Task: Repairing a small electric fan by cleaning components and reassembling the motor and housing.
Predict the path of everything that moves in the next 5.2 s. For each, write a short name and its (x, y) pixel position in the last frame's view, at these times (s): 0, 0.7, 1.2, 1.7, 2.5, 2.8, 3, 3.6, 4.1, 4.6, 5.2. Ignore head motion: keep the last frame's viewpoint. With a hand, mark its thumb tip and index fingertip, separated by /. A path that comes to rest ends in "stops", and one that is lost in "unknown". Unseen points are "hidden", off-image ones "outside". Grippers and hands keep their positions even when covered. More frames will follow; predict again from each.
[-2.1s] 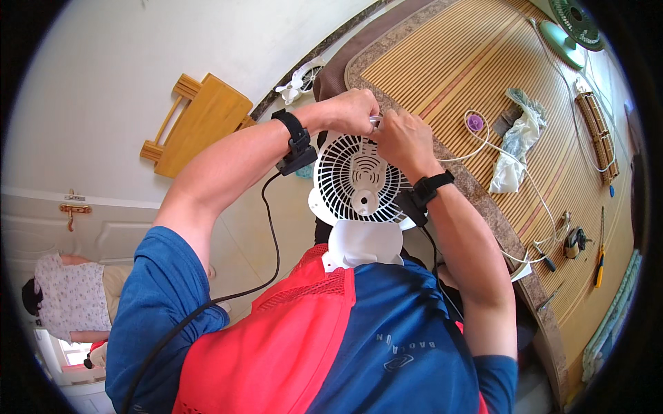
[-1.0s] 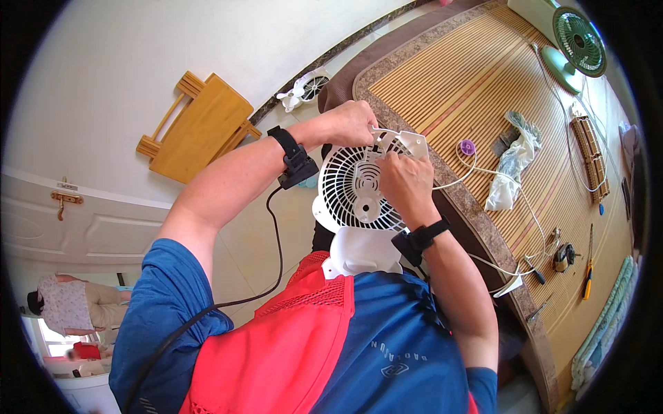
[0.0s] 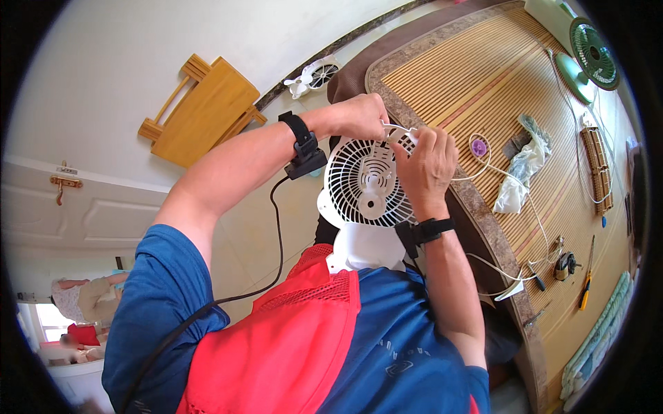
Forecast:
white plastic fan housing: (372, 195) (371, 194) (373, 192) (378, 170) (407, 165) (419, 144) (423, 150) (391, 128) (423, 124) (428, 132) (424, 168)
white power cord: (397, 127) (392, 126) (393, 124) (387, 96) (396, 100) (397, 93) (426, 121) (432, 90) (435, 104) (438, 121) (320, 73)
left hand: (377, 135)/(381, 135) (373, 134)/(379, 134) (375, 133)/(381, 134) (371, 108)/(373, 106) (381, 113)/(383, 110) (375, 110)/(379, 101) (369, 113)/(375, 102) (337, 102)/(344, 86) (365, 90)/(376, 86) (380, 114)/(386, 107) (247, 43)/(252, 41)
right hand: (395, 147)/(411, 136) (390, 144)/(405, 136) (398, 150)/(413, 119) (444, 153)/(452, 143) (419, 136)/(432, 120) (426, 150)/(434, 126) (455, 148)/(461, 126) (582, 264)/(586, 261) (474, 139)/(487, 127) (479, 127)/(490, 133) (478, 177)/(487, 195)

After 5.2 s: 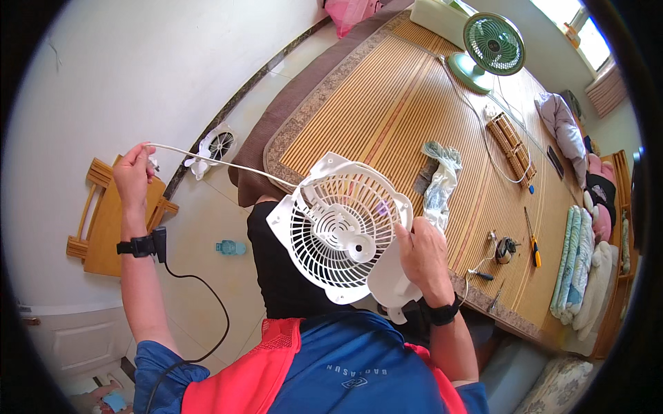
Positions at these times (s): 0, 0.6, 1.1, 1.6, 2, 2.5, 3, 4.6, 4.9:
white plastic fan housing: (347, 236) (335, 258) (316, 279) (289, 269) (285, 268) (280, 249) (288, 254) (435, 252) (438, 254)
white power cord: (223, 162) (204, 200) (324, 222) (324, 222) (432, 294) (401, 283) (401, 283) hidden hidden
left hand: (146, 148)/(150, 143) (157, 153)/(163, 139) (255, 244)/(273, 209) (222, 234)/(241, 203) (216, 239)/(232, 208) (199, 213)/(215, 179) (202, 213)/(215, 176) (400, 220)/(399, 204) (405, 217)/(404, 207)
right hand: (399, 227)/(412, 238) (385, 245)/(399, 250) (423, 235)/(423, 234) (480, 272)/(485, 281) (466, 274)/(466, 281) (491, 260)/(491, 259) (492, 257)/(507, 231) unknown

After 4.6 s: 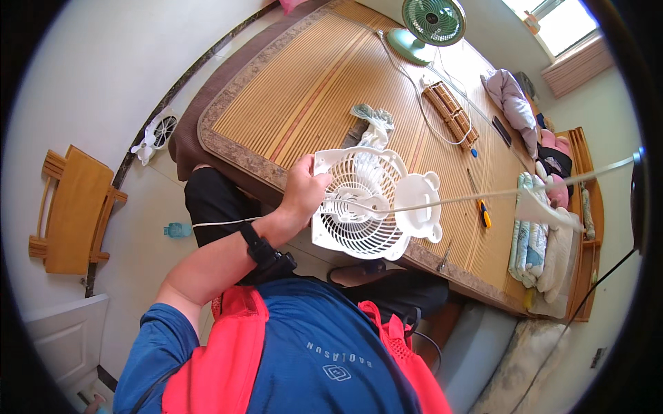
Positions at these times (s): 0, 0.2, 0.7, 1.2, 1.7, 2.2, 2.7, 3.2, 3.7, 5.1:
white power cord: hidden hidden (397, 181) (301, 204) (273, 197) (251, 194) (267, 204) (326, 203) (326, 203) (402, 203)
small fan motor: hidden hidden hidden (609, 82) (559, 117) (490, 165) (452, 168) (435, 179) (489, 167) (470, 197)
left hand: (331, 175)/(330, 161) (336, 172)/(335, 164) (314, 220)/(318, 210) (211, 194)/(214, 191) (165, 195)/(167, 192) (134, 194)/(134, 192) (212, 194)/(220, 182) (317, 227)/(327, 216) (332, 227)/(336, 168) (377, 207)/(376, 196)

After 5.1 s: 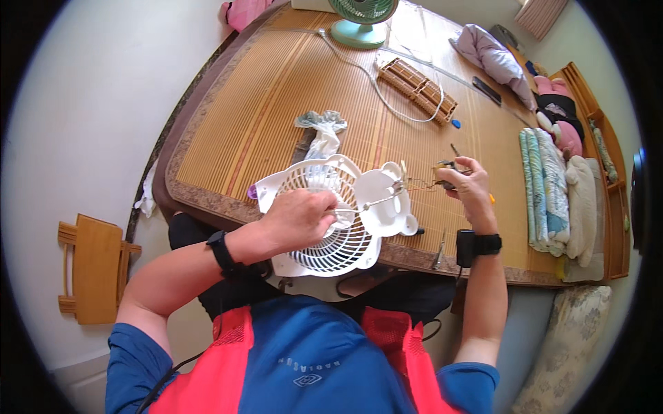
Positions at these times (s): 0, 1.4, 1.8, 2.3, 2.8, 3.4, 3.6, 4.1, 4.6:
white power cord: (350, 210) (328, 216) (320, 221) (308, 222) (271, 238) (264, 236) (261, 236) (219, 246) (216, 243)
small fan motor: (450, 177) (430, 181) (426, 182) (435, 189) stops
left hand: (332, 219)/(331, 207) (276, 227)/(276, 222) (277, 237)/(277, 231) (297, 233)/(295, 226) (267, 240)/(266, 228) (271, 248)/(275, 230) (273, 250)/(275, 233) (277, 253)/(278, 227) (276, 246)/(274, 215)
right hand: (439, 171)/(453, 160) (426, 177)/(451, 168) (430, 169)/(459, 171) (337, 229)/(333, 205) (303, 236)/(302, 230) (299, 236)/(296, 228) (301, 238)/(299, 232) (294, 236)/(295, 232) (306, 225)/(307, 224)

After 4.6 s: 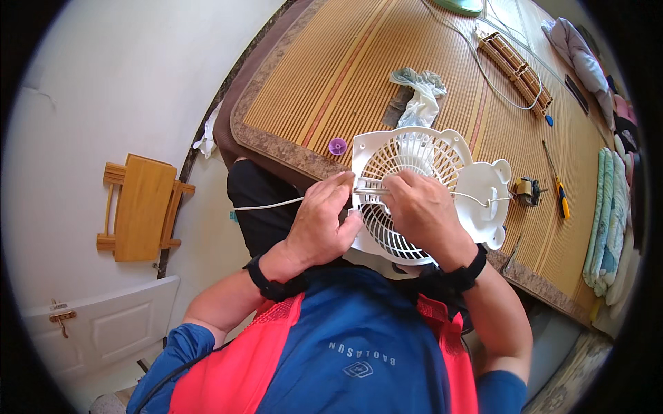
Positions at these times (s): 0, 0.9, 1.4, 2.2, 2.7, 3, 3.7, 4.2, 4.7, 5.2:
white power cord: (285, 204) (368, 197) (374, 195) (365, 183) (383, 189) (434, 190) (465, 197) (472, 175) (252, 222) (257, 218)
small fan motor: (527, 193) (527, 193) (527, 193) (527, 193) (527, 193) (529, 191) (559, 196) (567, 186) (459, 201) (426, 204)
left hand: (352, 214)/(356, 178) (356, 202)/(361, 191) (352, 198)/(357, 195) (333, 186)/(349, 175) (358, 188)/(378, 153) (407, 209)/(428, 188) (431, 208)/(450, 175) (454, 210)/(463, 189) (385, 204)/(388, 191) (376, 214)/(382, 200)
right hand: (390, 196)/(392, 195) (386, 204)/(391, 189) (396, 257)/(399, 252) (385, 257)/(395, 249) (530, 212)/(548, 184) (518, 206)/(529, 175) (541, 211)/(554, 174) (534, 200)/(555, 132) (466, 214)/(468, 167) (442, 215)/(434, 177)

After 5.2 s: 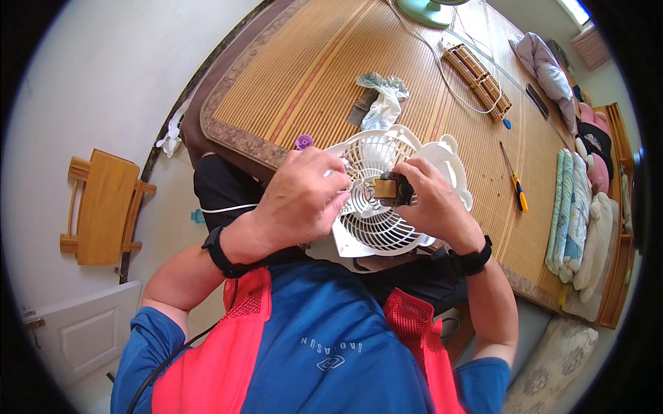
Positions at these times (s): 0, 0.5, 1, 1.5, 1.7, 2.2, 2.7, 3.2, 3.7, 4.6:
white plastic fan housing: (383, 193) (383, 193) (383, 193) (388, 194) (389, 195) (391, 196) (394, 198) (395, 201) (395, 202) (381, 203)
white power cord: (228, 209) (326, 210) (326, 210) (241, 206) (241, 206) (242, 205) (242, 206) (244, 206) (243, 205) (237, 208)
small fan motor: (393, 189) (395, 192) (382, 193) (378, 195) (374, 198) (369, 202) (372, 201) (375, 204) stops
left hand: (344, 203)/(350, 190) (346, 174)/(362, 170) (309, 153)/(319, 149) (339, 211)/(335, 170) (341, 213)/(339, 171) (342, 211)/(342, 175) (344, 210)/(345, 178) (344, 212)/(345, 180) (344, 215)/(345, 185) (330, 227)/(333, 192)
right hand: (405, 206)/(397, 170) (407, 210)/(400, 173) (399, 205)/(387, 175) (398, 206)/(382, 178) (398, 208)/(378, 181) (394, 213)/(375, 186) (395, 213)/(379, 186) (402, 212)/(381, 186) (400, 215)/(380, 191) (448, 241)/(453, 237)

